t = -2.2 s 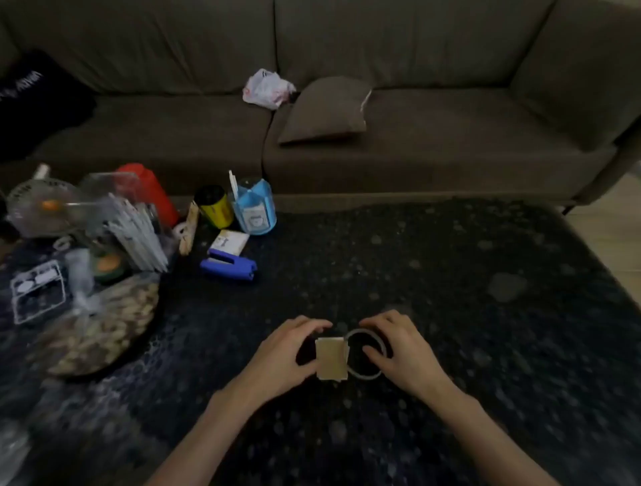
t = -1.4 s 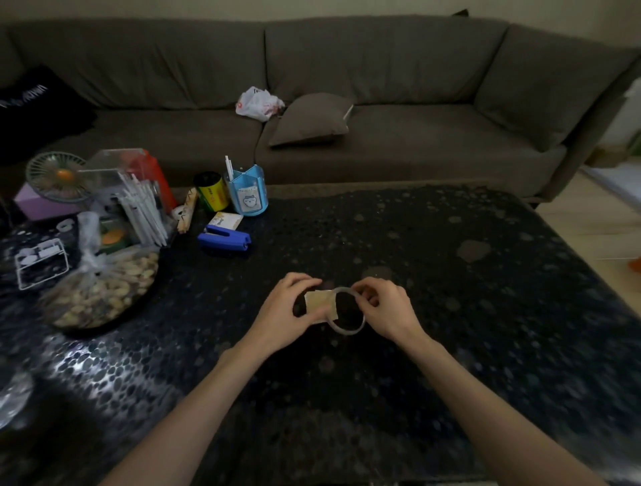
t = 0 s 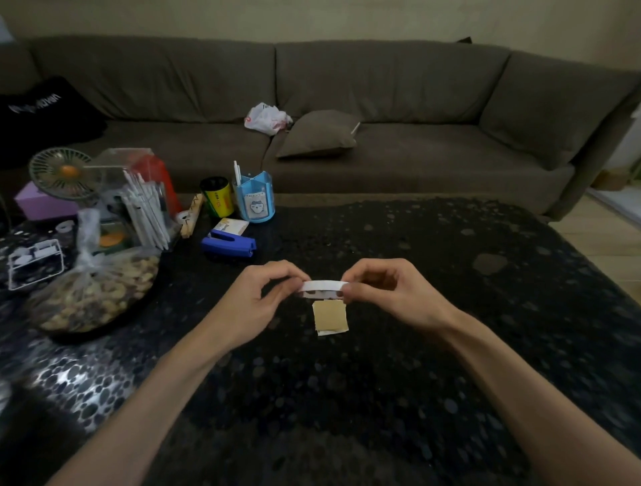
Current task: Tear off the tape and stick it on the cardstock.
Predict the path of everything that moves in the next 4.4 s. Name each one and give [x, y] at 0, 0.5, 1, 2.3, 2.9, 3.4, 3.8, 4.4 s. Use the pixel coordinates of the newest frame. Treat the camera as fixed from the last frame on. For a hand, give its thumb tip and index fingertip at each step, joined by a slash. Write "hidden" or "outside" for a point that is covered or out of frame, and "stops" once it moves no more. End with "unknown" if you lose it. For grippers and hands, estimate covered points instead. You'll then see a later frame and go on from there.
white double-sided tape roll: [324, 289] [337, 288] [330, 299] [323, 299] [323, 291] [324, 287] stops
left hand: [299, 282]/[315, 284] [324, 292]/[336, 295] [326, 305]/[338, 298] [332, 313]/[346, 295] [325, 296]/[318, 271] [338, 301]/[350, 284] [337, 301]/[348, 290] [336, 301]/[347, 302]
right hand: [347, 287]/[340, 287] [356, 291]/[350, 289] [347, 299]/[344, 297] [351, 296]/[345, 278] [343, 303]/[338, 294] [347, 291]/[350, 270] [345, 293]/[345, 273] [349, 300]/[349, 279]

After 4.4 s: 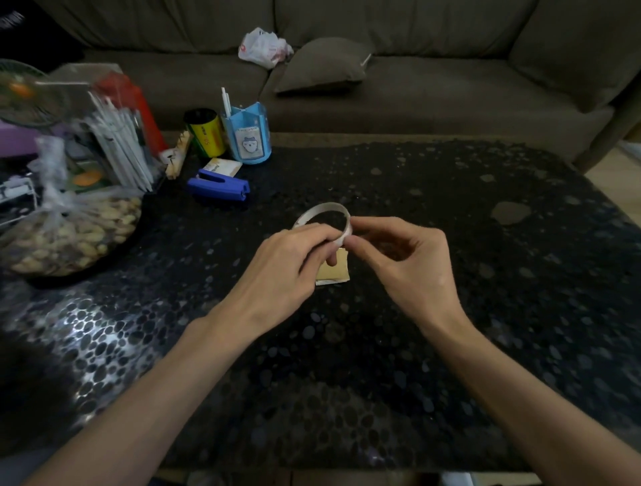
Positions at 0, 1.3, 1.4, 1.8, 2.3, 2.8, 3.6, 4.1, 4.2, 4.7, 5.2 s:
white double-sided tape roll: [322, 226] [320, 236] [320, 237] [315, 236] [318, 243] [317, 238] [282, 259] [288, 261] [302, 268] [276, 237] [262, 237]
small piece of adhesive tape: hidden hidden hidden hidden hidden [351, 219] [350, 223] [347, 223] [347, 220] [348, 227] [329, 225]
left hand: [336, 244]/[349, 245] [336, 240]/[346, 240] [336, 241]/[345, 243] [329, 238]/[340, 246] [335, 242]/[343, 248] [320, 223]/[338, 234] [303, 274]/[301, 265] [320, 248]/[331, 233] [336, 254]/[332, 211] [337, 233]/[339, 221] [324, 226]/[320, 222]
right hand: [352, 243]/[353, 219] [351, 236]/[344, 233] [352, 235]/[344, 234] [339, 250]/[337, 227] [342, 242]/[339, 237] [351, 225]/[348, 223] [352, 242]/[345, 223] [347, 246]/[343, 225] [347, 245]/[344, 222] [354, 253]/[343, 230] [342, 260]/[338, 204]

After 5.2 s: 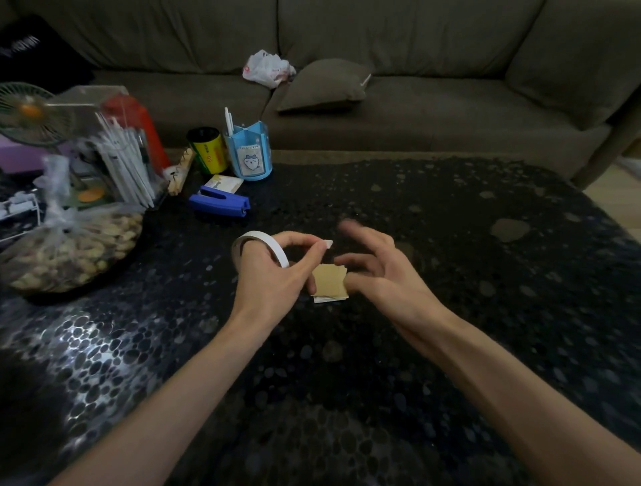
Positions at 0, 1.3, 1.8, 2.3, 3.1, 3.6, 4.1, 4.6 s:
white double-sided tape roll: [260, 256] [272, 256] [271, 255] [274, 258] [271, 257] [260, 260] [271, 260] [270, 260]
small piece of adhesive tape: [327, 243] [346, 242] [345, 240] [349, 241] [345, 239] [326, 243] [339, 243] [342, 249]
left hand: [322, 245]/[318, 240] [333, 261]/[340, 245] [332, 260]/[339, 242] [336, 262]/[343, 242] [335, 258]/[340, 239] [320, 242]/[320, 244] [329, 258]/[333, 247] [334, 266]/[336, 251]
right hand: [340, 279]/[336, 222] [353, 247]/[348, 239] [353, 247]/[348, 240] [355, 246]/[352, 241] [354, 244]/[350, 238] [345, 252]/[347, 244] stops

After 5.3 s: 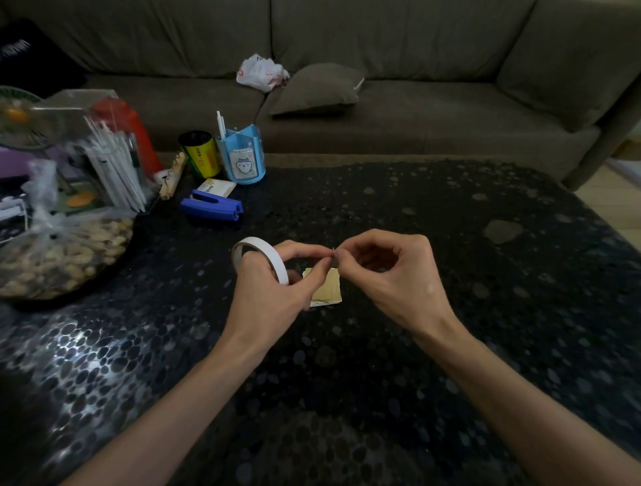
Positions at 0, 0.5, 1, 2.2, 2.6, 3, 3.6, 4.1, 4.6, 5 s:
left hand: [325, 267]/[326, 254] [325, 267]/[328, 253] [327, 267]/[327, 254] [329, 258]/[331, 250] [319, 251]/[321, 249] [324, 255]/[328, 252] [324, 261]/[330, 255] stops

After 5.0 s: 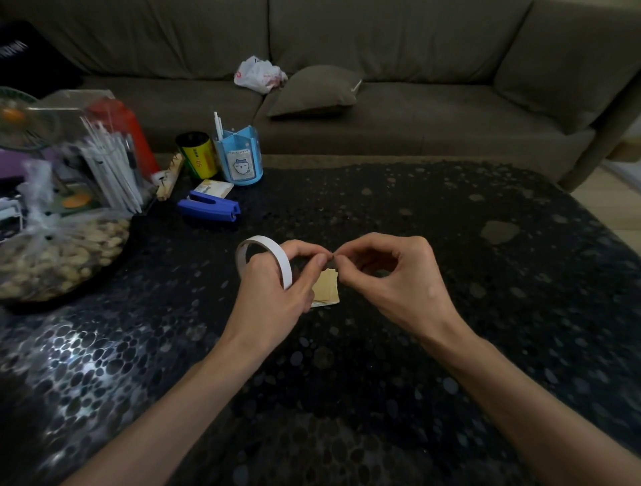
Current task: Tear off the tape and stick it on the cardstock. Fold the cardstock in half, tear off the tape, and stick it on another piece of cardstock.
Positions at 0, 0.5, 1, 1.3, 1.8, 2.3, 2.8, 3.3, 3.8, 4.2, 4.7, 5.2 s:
white double-sided tape roll: [264, 264] [264, 265] [262, 266] [262, 266] [257, 265] [257, 267] [241, 259] [237, 258] [241, 270] [259, 283] [263, 283] [267, 289]
small piece of adhesive tape: [332, 256] [329, 255] [327, 254] [327, 256] [320, 252] [318, 255] [301, 244] [298, 242] [303, 260] [316, 283] [324, 285] [329, 289]
white tape backing scrap: hidden [338, 255] [339, 255] [340, 256] [352, 254] [387, 274] stops
tan cardstock square: [322, 286] [322, 286] [322, 286] [322, 286] [322, 286] [322, 286] [319, 286] [319, 286] [324, 335] stops
left hand: [320, 261]/[325, 255] [317, 255]/[323, 255] [312, 253]/[320, 253] [313, 255]/[319, 255] [307, 253]/[315, 252] [305, 254]/[313, 253] [289, 244]/[296, 244] [285, 240]/[292, 240] [293, 261]/[301, 258] [312, 281]/[321, 286] [315, 282]/[325, 287] [313, 292]/[324, 289]
right hand: [341, 262]/[336, 255] [345, 261]/[345, 254] [347, 261]/[347, 254] [347, 261]/[347, 254] [362, 258]/[361, 248] [403, 275]/[394, 265] [317, 302]/[314, 278] [317, 300]/[317, 295] [334, 349]/[329, 342] [340, 295]/[329, 285] [332, 291]/[326, 291] [333, 287]/[329, 292]

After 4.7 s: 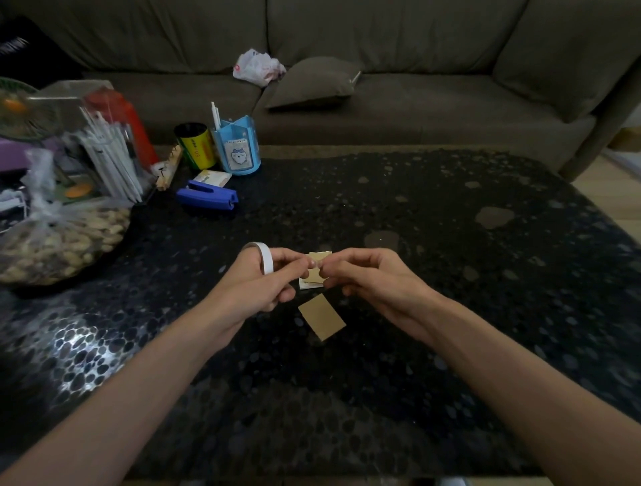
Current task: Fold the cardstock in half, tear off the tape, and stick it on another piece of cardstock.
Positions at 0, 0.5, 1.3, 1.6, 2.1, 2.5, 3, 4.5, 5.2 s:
white double-sided tape roll: [257, 263] [261, 269] [234, 307] [237, 318] [243, 309] stops
small piece of adhesive tape: [317, 265] [322, 269] [324, 308] [324, 309] [322, 312] stops
left hand: [308, 262]/[318, 266] [306, 272]/[317, 269] [281, 328]/[301, 311] [291, 336]/[306, 318] [308, 337]/[309, 313] [307, 337]/[309, 317] [307, 337]/[314, 316] [305, 338]/[318, 318] [303, 338]/[318, 320]
right hand: [324, 270]/[318, 271] [326, 267]/[322, 272] [325, 291]/[322, 318] [321, 290]/[324, 320] [327, 322]/[318, 318] [330, 326]/[318, 318] [325, 316]/[316, 314] [324, 305]/[326, 311] [319, 310]/[334, 304]

